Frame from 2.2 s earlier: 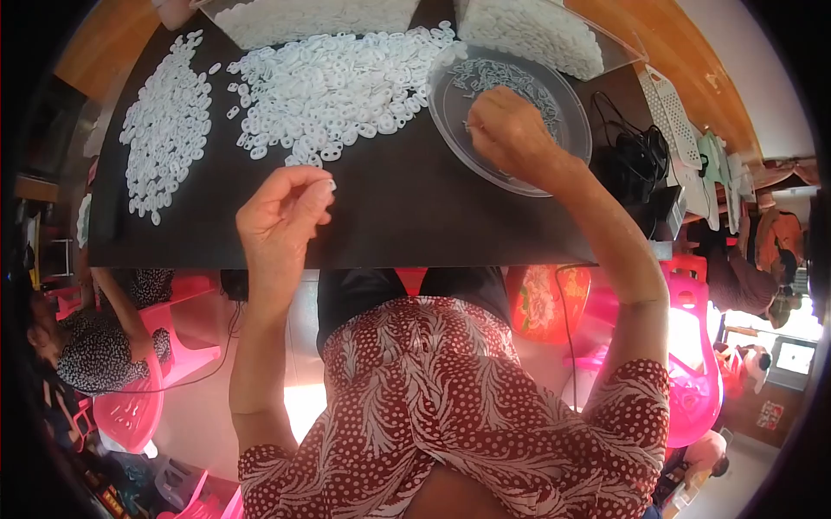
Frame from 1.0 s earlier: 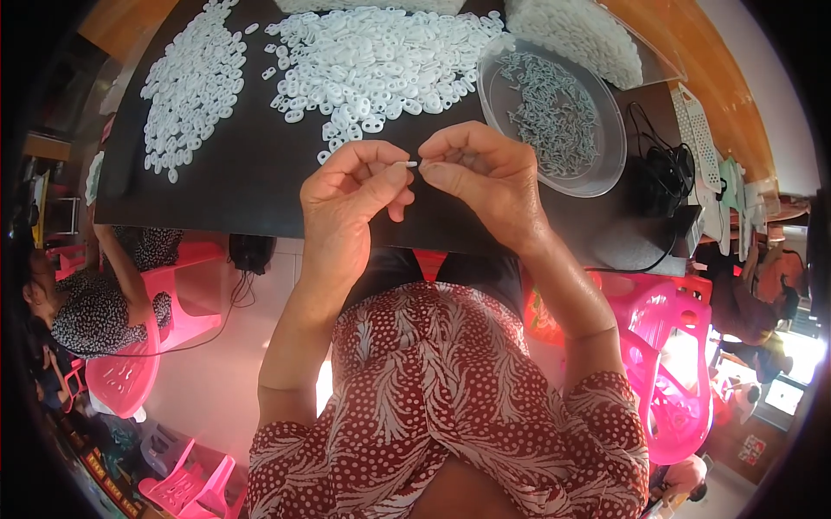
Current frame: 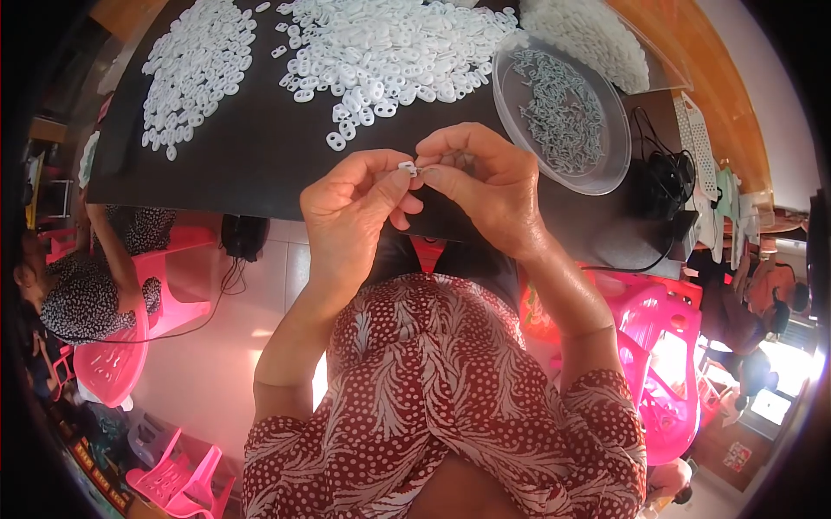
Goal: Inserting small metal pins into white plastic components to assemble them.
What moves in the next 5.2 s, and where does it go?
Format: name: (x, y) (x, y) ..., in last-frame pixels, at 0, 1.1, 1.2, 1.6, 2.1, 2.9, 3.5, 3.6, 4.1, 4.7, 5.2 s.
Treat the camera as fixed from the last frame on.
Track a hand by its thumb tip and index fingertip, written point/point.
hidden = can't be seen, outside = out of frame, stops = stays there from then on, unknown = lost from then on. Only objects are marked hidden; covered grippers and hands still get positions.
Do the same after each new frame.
white oval plastic component: (408, 169) (398, 161) (399, 159) (388, 148) (381, 152) (398, 163) (397, 168) (398, 168) (399, 173) (393, 162) (396, 165)
left hand: (405, 172)/(411, 161) (398, 167)/(401, 157) (396, 163)/(401, 154) (384, 150)/(391, 144) (374, 153)/(383, 150) (397, 166)/(401, 159) (398, 174)/(402, 166) (398, 176)/(404, 166) (398, 177)/(399, 169) (392, 166)/(396, 160) (392, 166)/(398, 161)

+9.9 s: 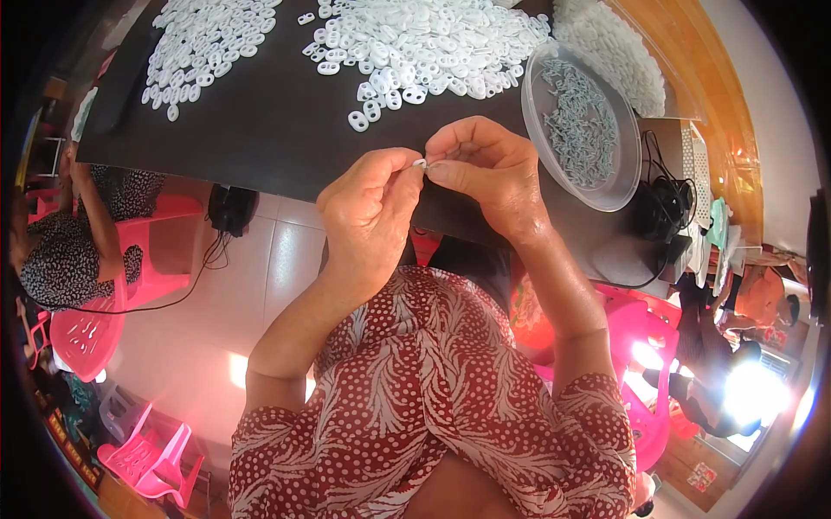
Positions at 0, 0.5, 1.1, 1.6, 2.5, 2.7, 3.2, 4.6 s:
left hand: (416, 170)/(416, 158) (415, 156)/(421, 155) stops
right hand: (435, 169)/(434, 147) (443, 158)/(439, 141) (455, 142)/(437, 136) (462, 143)/(449, 137) (447, 149)/(435, 149) (445, 151)/(435, 151) (446, 152)/(435, 152) (460, 161)/(452, 157)

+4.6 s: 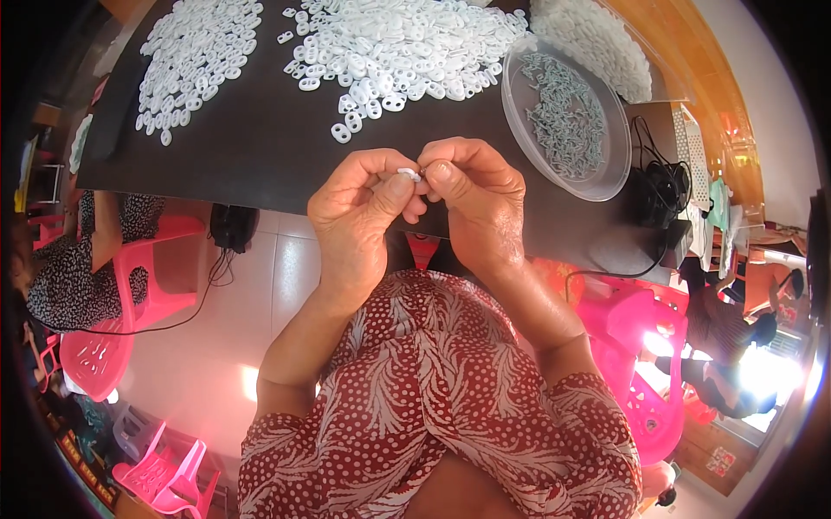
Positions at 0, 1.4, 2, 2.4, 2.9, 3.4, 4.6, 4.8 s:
white oval plastic component: (409, 174) (417, 174) (413, 165) (395, 138) (385, 140) (383, 145) (384, 148) (395, 147)
left hand: (408, 175)/(411, 168) (415, 176)/(417, 175) (414, 167)/(414, 168) (395, 139)/(398, 136) (380, 144)/(382, 138) stops
right hand: (438, 163)/(430, 160) (443, 168)/(436, 168) (434, 164)/(438, 164) (437, 140)/(436, 134) (440, 127)/(441, 115) (545, 115)/(547, 114) (539, 119)/(545, 118) (543, 123)/(549, 121)

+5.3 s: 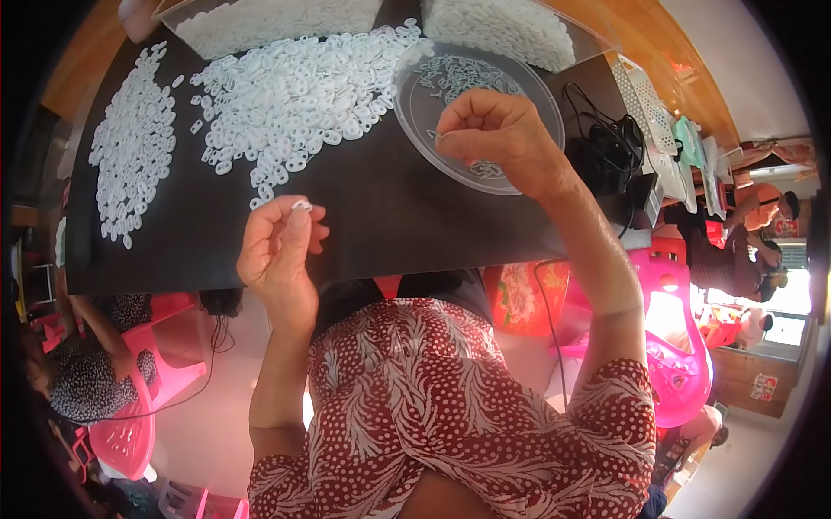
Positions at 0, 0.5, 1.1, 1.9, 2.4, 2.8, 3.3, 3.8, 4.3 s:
white oval plastic component: (325, 197) (350, 186) (306, 176) (308, 192) (307, 201) hidden hidden hidden hidden
small metal pin: (438, 138) hidden hidden (328, 205) (328, 193) (340, 191) (339, 198) (336, 203) (328, 198)
right hand: (447, 143)/(446, 135) (364, 201)/(361, 189) (335, 207)/(333, 184) (340, 208)/(340, 201) (336, 199)/(340, 194) (346, 194)/(347, 188) (347, 200)/(348, 200) (347, 204)/(347, 205) (340, 198)/(335, 195)

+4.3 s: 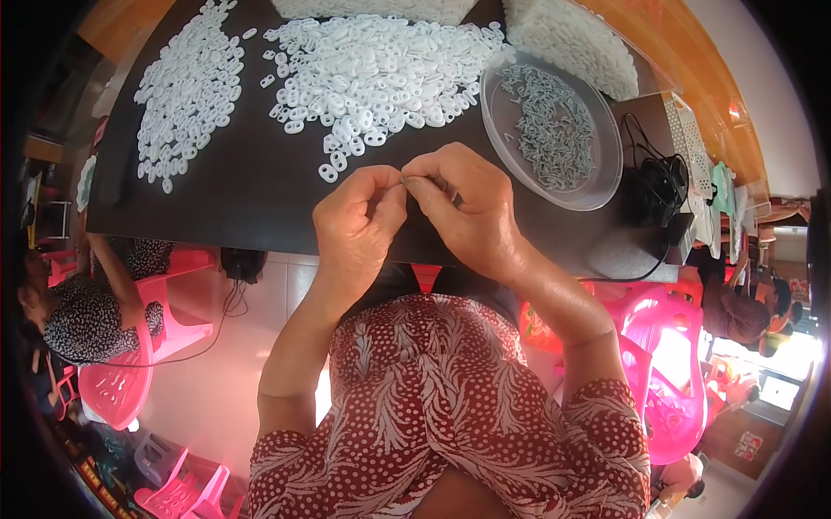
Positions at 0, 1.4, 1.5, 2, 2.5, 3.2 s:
small metal pin: (408, 179) (410, 184) (410, 186) (420, 170) (416, 169) (426, 172)
small metal pin: (401, 180) hidden hidden (396, 163) (389, 154) (389, 154)
left hand: (395, 187)/(398, 181) (401, 192)/(395, 186) (400, 192)/(397, 190) (389, 169)/(383, 169) (400, 169)/(400, 181) (370, 164)/(391, 167)
right hand: (420, 181)/(416, 177) (420, 186)/(419, 186) (419, 188)/(419, 188) (429, 173)/(431, 169) (430, 172)/(427, 169) (436, 175)/(435, 175)

